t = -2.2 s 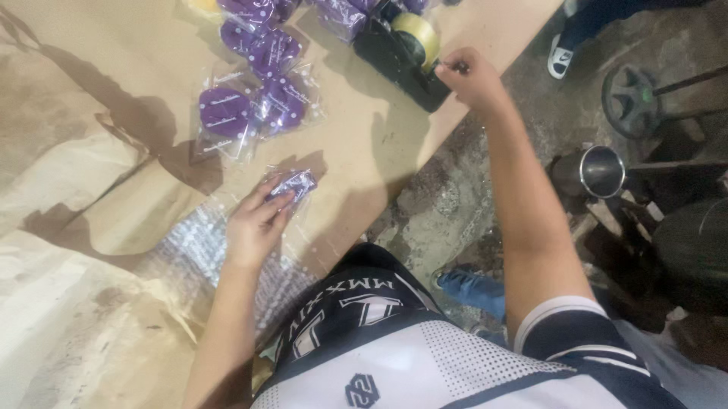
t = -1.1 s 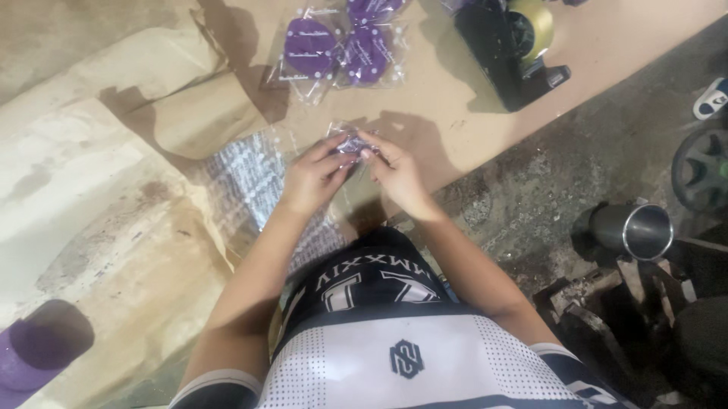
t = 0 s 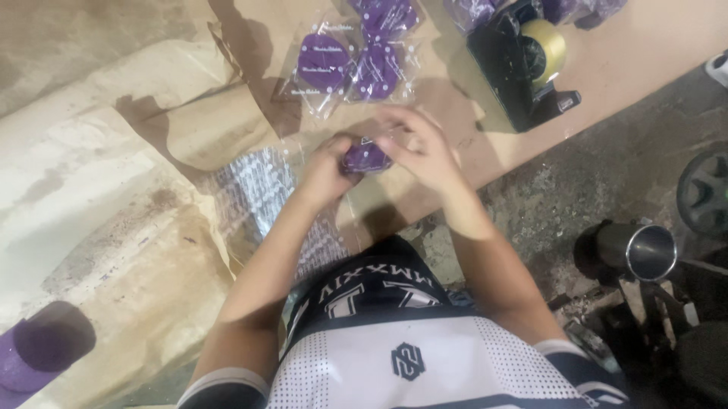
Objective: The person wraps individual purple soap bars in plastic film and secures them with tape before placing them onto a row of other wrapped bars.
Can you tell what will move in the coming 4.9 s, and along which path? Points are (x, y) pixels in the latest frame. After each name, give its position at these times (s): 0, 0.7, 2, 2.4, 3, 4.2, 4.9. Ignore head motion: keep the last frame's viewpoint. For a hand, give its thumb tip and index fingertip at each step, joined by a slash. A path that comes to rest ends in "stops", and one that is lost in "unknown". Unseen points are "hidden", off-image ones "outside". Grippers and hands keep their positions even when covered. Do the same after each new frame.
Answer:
purple soap bar in printed film: (365, 157) (371, 159) (377, 185) (387, 187) (388, 181) outside hidden
purple soap bar in printed film: (322, 62) (322, 62) (322, 62) (322, 62) (322, 62) (322, 62) (306, 58)
left hand: (362, 173)/(360, 141) (362, 174)/(345, 145) (357, 170)/(364, 165) (366, 205)/(379, 188) (371, 197)/(376, 189) (288, 54)/(258, 13) (311, 85)/(279, 50)
right hand: (370, 154)/(361, 126) (415, 150)/(415, 136) (383, 197)/(375, 180) (546, 102)/(554, 100) (530, 150)/(521, 154) outside (336, 104)/(335, 81)

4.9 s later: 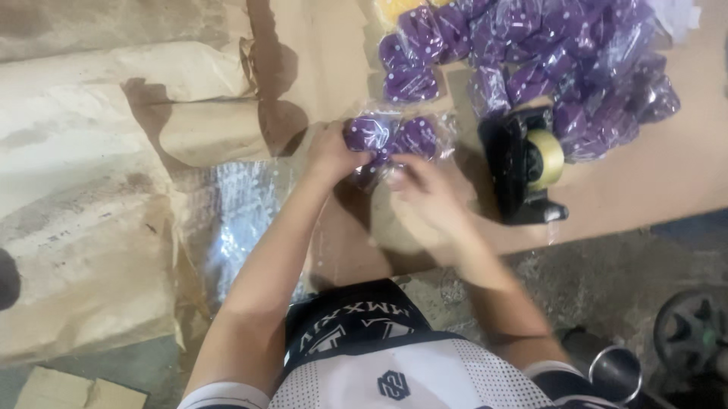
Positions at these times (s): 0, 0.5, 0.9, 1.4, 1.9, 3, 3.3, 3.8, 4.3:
purple soap bar in printed film: (367, 133) (370, 126) (366, 128) (351, 180) (340, 190) (352, 195) (347, 198) (330, 195) (344, 195)
left hand: (369, 157)/(348, 122) (357, 121)/(343, 118) (364, 139)/(338, 119) (334, 195)/(306, 148) (322, 216)/(319, 201) (344, 222)/(351, 205) (340, 223)/(351, 210) (318, 224)/(327, 206) (327, 224)/(333, 197)
right hand: (396, 182)/(396, 162) (379, 142)/(397, 136) (368, 152)/(385, 124) (352, 212)/(372, 152) (355, 215)/(365, 190) (533, 188)/(541, 182) (528, 185)/(519, 184) (427, 239)/(420, 240) (347, 206)/(359, 171)

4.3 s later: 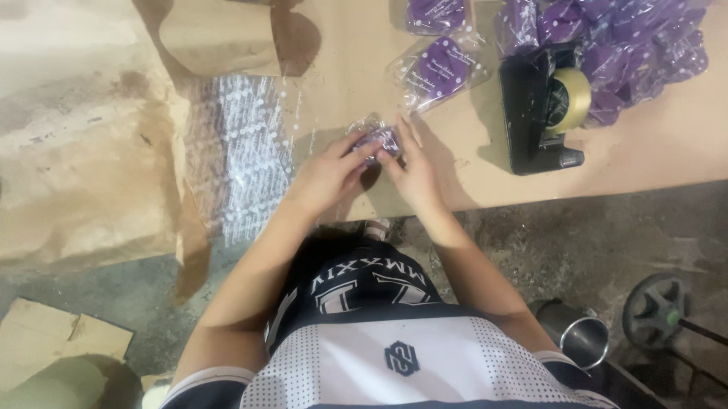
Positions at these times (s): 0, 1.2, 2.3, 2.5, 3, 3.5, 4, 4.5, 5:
purple soap bar in printed film: (377, 145) (371, 167) (381, 163) (369, 167) (361, 165) (370, 160) (374, 176) (608, 128) hidden
purple soap bar in printed film: (440, 68) (440, 68) (440, 68) (440, 68) (440, 68) (440, 68) (440, 68) (426, 95) (421, 89)
left hand: (362, 169)/(374, 141) (361, 180)/(346, 156) (360, 169)/(369, 157) (353, 189)/(368, 170) (350, 183)/(362, 168) (358, 183)/(364, 171) (365, 191)/(377, 165) (422, 132)/(422, 71) (427, 109)/(413, 52)
right hand: (382, 155)/(398, 121) (386, 195)/(400, 162) (388, 186)/(389, 170) (521, 152)/(533, 146) (548, 183)/(542, 178) (409, 183)/(401, 176) (381, 183)/(400, 144) (578, 134)/(623, 126) (492, 135)/(494, 112)

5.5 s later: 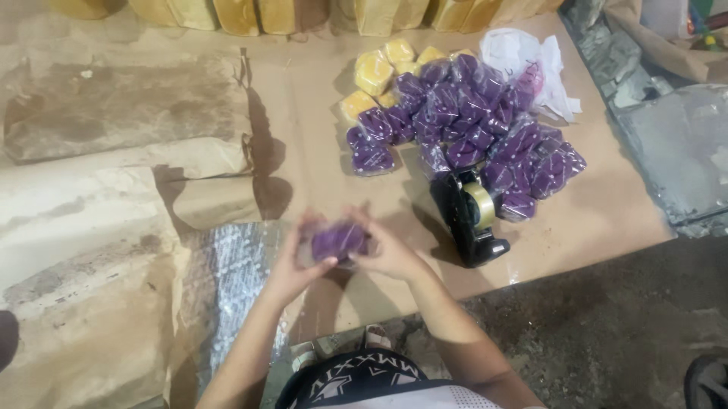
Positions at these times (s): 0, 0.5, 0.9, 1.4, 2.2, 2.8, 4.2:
purple soap bar in printed film: (338, 242) (333, 260) (322, 253) (338, 272) (345, 271) (340, 263) (336, 286)
left hand: (333, 266)/(300, 214) (327, 270)/(312, 269) (326, 267)/(326, 258) (328, 272)/(330, 255) (333, 286)/(342, 271) (326, 284)/(336, 269) (343, 298)/(332, 264)
right hand: (352, 258)/(353, 209) (348, 270)/(356, 249) (344, 266)/(336, 257) (347, 267)/(341, 261) (483, 230)/(477, 228) (382, 288)/(375, 287) (336, 291)/(325, 251)

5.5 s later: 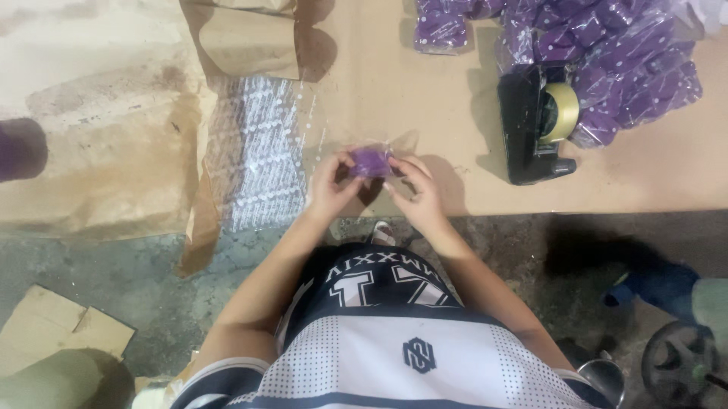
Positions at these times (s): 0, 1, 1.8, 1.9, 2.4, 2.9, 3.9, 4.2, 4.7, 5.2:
purple soap bar in printed film: (370, 162) (376, 184) (396, 176) (395, 176) (410, 165) (425, 175) (701, 113) hidden hidden hidden
clear printed plastic film sheet: hidden hidden hidden hidden hidden hidden hidden hidden (314, 185) (301, 194)
left hand: (363, 177)/(353, 161) (364, 167)/(372, 165) (388, 184)/(391, 167) (385, 185)/(388, 168) (398, 178)/(402, 158) (414, 189)/(432, 165) (359, 217)/(355, 184) (286, 217)/(266, 196) (270, 222)/(238, 193) (269, 204)/(246, 173)
right hand: (389, 186)/(390, 164) (383, 194)/(382, 173) (557, 157)/(556, 147) (554, 153)/(550, 148) (516, 196)/(504, 203) (432, 181)/(440, 150) (668, 127)/(700, 112) (490, 151)/(487, 133) (306, 202)/(311, 161) (285, 205)/(283, 169)

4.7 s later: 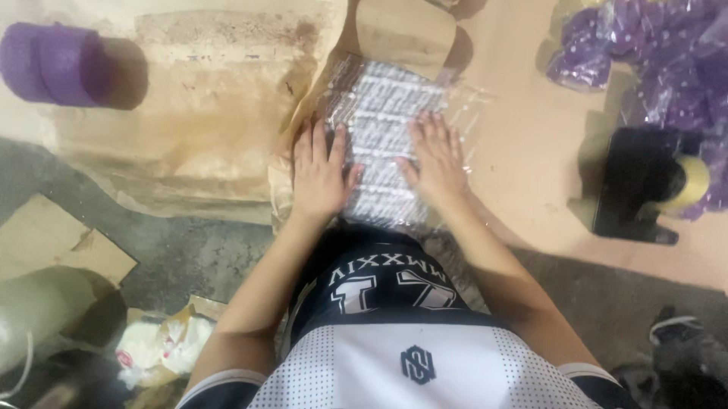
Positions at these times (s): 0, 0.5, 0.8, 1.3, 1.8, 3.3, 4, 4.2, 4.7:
clear printed plastic film sheet: (415, 142) (400, 147) (451, 138) (445, 133) (508, 127) stops
unwrapped purple soap bar: (27, 61) (27, 61) (27, 61) (27, 61) (27, 61) (501, 127) (534, 137) stops
left hand: (361, 167)/(342, 127) (363, 148)/(352, 110) (339, 141)/(334, 101) (337, 197)/(326, 158) (243, 164)/(213, 141) (309, 167)/(303, 136) (199, 160)/(175, 133) (194, 150)/(172, 124) (373, 150)/(371, 104)
right hand: (396, 157)/(413, 118) (373, 155)/(383, 118) (427, 157)/(445, 122) (439, 136)/(460, 108) (240, 136)/(214, 91) (476, 151)/(523, 121) (195, 136)/(200, 129) (361, 117)/(366, 116) (413, 129)/(414, 113)

